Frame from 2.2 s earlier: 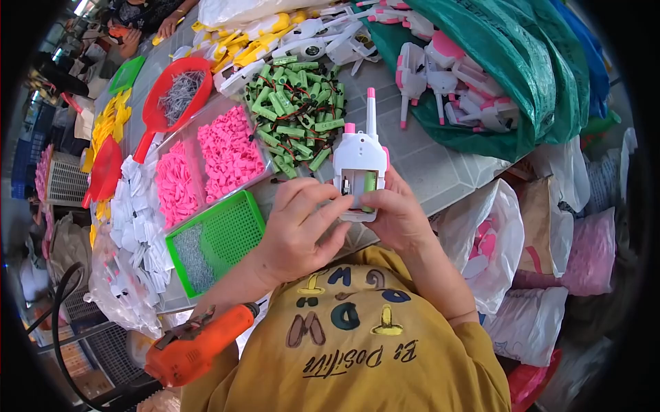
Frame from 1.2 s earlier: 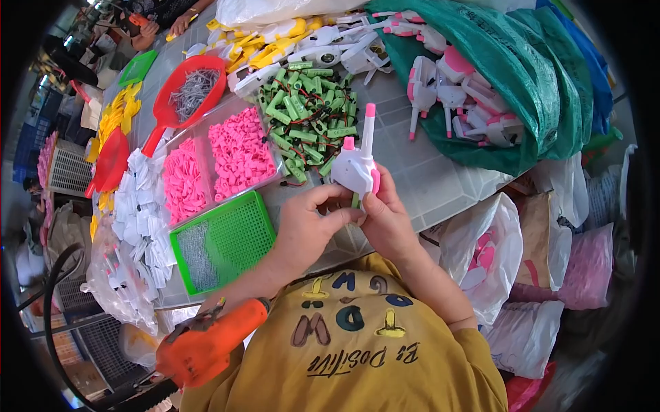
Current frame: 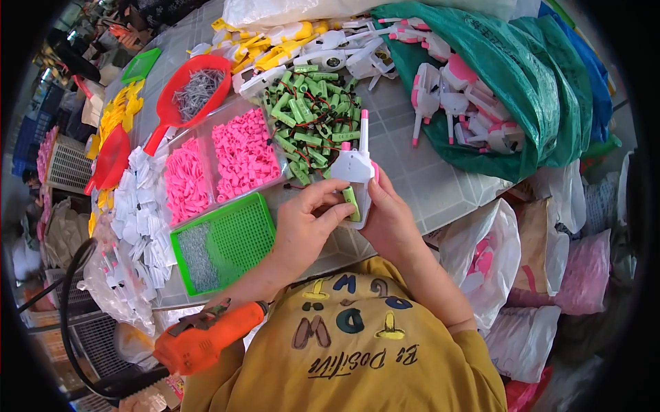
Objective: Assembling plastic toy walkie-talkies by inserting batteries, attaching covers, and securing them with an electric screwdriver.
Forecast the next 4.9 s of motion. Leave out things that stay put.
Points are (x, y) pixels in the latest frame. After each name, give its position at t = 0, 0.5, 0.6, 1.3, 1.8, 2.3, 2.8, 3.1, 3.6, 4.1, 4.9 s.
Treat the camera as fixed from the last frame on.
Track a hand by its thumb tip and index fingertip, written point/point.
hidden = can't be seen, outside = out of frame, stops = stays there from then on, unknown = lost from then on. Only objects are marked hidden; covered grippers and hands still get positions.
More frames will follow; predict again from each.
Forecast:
white and pink toy walkie-talkie: (353, 173) (349, 177) (349, 178) (358, 173) (360, 173) (349, 174) (348, 178) (354, 175) (352, 184) (344, 185) (335, 184)
green battery pack: (351, 202) (355, 206) (357, 207) (366, 197) (367, 195) (359, 201) (358, 202) (364, 201) (361, 209) (356, 204) (347, 203)
left hand: (348, 207)/(346, 187) (352, 210)/(348, 188) (353, 210)/(349, 189) (346, 210)/(349, 197) (348, 236)/(359, 217) (342, 219)/(344, 205) (349, 226)/(352, 205) (339, 216)/(348, 200) (352, 227)/(333, 167) (352, 220)/(322, 162) (155, 220)/(140, 214)
right hand: (374, 177)/(357, 157) (375, 177)/(351, 159) (374, 179)/(352, 161) (365, 206)/(361, 158) (360, 203)/(359, 156) (371, 199)/(351, 158) (362, 207)/(349, 162) (367, 206)/(356, 160) (368, 205)/(352, 162) (354, 212)/(347, 169) (343, 213)/(332, 165)

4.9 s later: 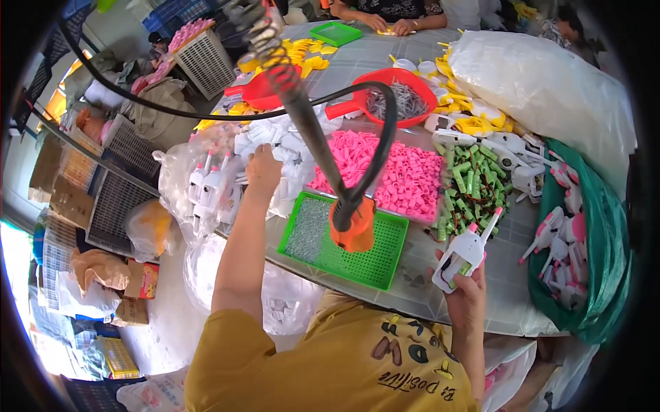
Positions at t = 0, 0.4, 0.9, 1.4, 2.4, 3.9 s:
white and pink toy walkie-talkie: (463, 253) (468, 248) (475, 250) (490, 250) (486, 255) (424, 264)
white plastic battery cover: hidden hidden (459, 260) (473, 260) (474, 264) (413, 258)
orange electric screwdriver: (353, 221) (353, 221) (353, 221) (353, 221) (353, 221) (317, 241)
left hand: (278, 163)/(268, 148) (272, 129)/(271, 120) (434, 247)/(462, 245) (450, 283)/(470, 256) (450, 289)/(473, 261) (345, 265)/(353, 243)
right hand: (456, 277)/(467, 238) (476, 261)/(469, 231) (462, 280)/(474, 236) (480, 276)/(499, 236) (478, 268)/(493, 242) (412, 276)/(421, 253)

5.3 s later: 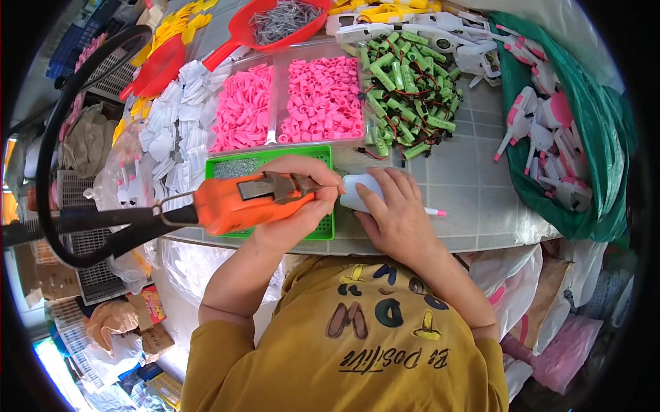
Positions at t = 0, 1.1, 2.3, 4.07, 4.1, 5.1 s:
white and pink toy walkie-talkie: (369, 196) (432, 208) (452, 196) (494, 280) (498, 282) (466, 250)
orange electric screwdriver: (256, 202) (269, 357) stops
left hand: (327, 200)/(326, 183) (421, 215)/(438, 176) (406, 182)/(411, 168) (429, 226)/(435, 221) (432, 228)/(439, 222) (441, 232)/(452, 207)
right hand: (364, 215)/(361, 185) (420, 232)/(427, 188) (483, 209)/(484, 204) (476, 297)/(474, 298) (477, 302)/(474, 304) (480, 273)/(492, 268)

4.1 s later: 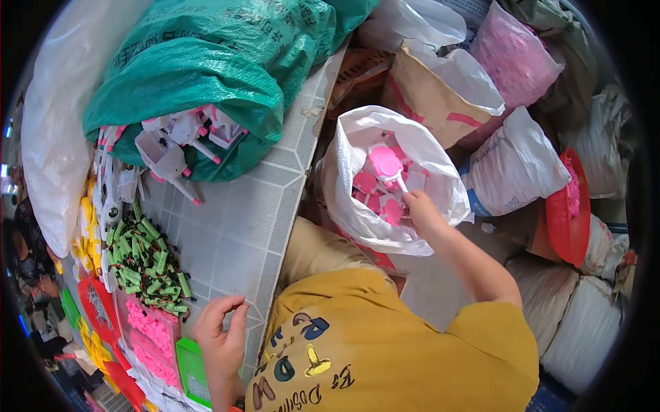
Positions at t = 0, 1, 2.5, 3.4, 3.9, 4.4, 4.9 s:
white and pink toy walkie-talkie: (386, 165) (270, 280) hidden hidden hidden hidden hidden
white and pink toy walkie-talkie: (162, 157) (162, 157) (162, 157) (194, 227) (196, 284) (209, 270) (208, 268)
green battery pack: hidden hidden hidden hidden (170, 320) (170, 320) (182, 331)
left hand: (238, 309)/(235, 300) (243, 302)/(228, 278) (217, 266)/(209, 250) (201, 262)/(179, 246) (170, 332)/(157, 325) (173, 324)/(166, 316) (200, 319)/(196, 315)
right hand: (400, 198)/(399, 204) (306, 264)/(303, 250) (327, 216)/(337, 215) (204, 241)/(195, 209) (189, 288)/(178, 275) (210, 294)/(191, 261) (206, 293)/(192, 259)

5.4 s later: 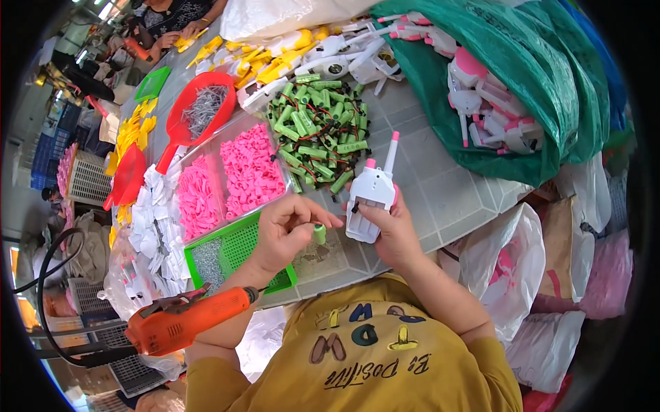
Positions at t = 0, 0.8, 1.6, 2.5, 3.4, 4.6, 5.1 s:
white and pink toy walkie-talkie: (370, 197) (371, 198) (365, 203) (365, 203) (364, 204) (371, 204) (366, 214)
green battery pack: (320, 234) (321, 251) hidden hidden hidden hidden hidden
left hand: (311, 230)/(305, 225) (327, 222)/(334, 211) (325, 231)/(324, 222) (335, 225)/(331, 218) (335, 225)/(333, 218) (339, 228)/(337, 217) (335, 230)/(332, 222)
right hand: (362, 207)/(368, 175) (360, 211)/(365, 180) (354, 216)/(362, 181) (351, 218)/(365, 183) (348, 216)/(365, 181) (355, 217)/(371, 187) (355, 224)/(367, 192)

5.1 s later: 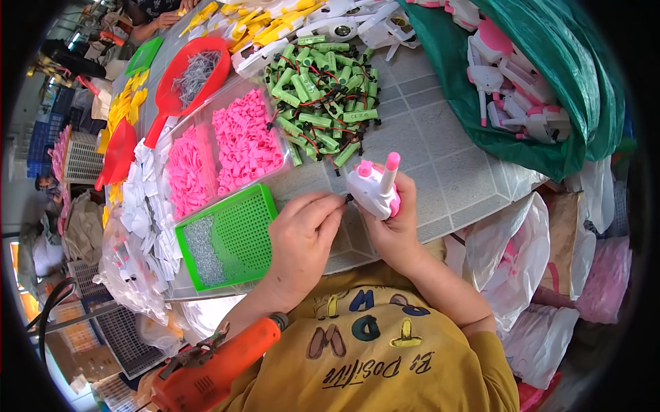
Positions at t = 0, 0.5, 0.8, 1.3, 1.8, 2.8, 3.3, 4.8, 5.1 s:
white and pink toy walkie-talkie: (373, 192) (375, 185) (378, 183) (375, 186) (367, 191) (366, 191) (366, 187) (360, 184) (361, 184)
left hand: (338, 208)/(335, 199) (341, 206)/(331, 192) (344, 207)/(336, 198) (344, 207)/(342, 198) (343, 207)/(341, 200) (351, 212)/(352, 201) (358, 205)/(362, 198) (350, 203)/(353, 196) (347, 203)/(350, 195)
right hand: (360, 201)/(375, 166) (357, 198)/(377, 163) (358, 199)/(376, 164) (354, 199)/(376, 162) (370, 202)/(378, 166) (380, 219)/(389, 208) (375, 214)/(383, 205) (369, 214)/(372, 202) (370, 214)/(373, 203)

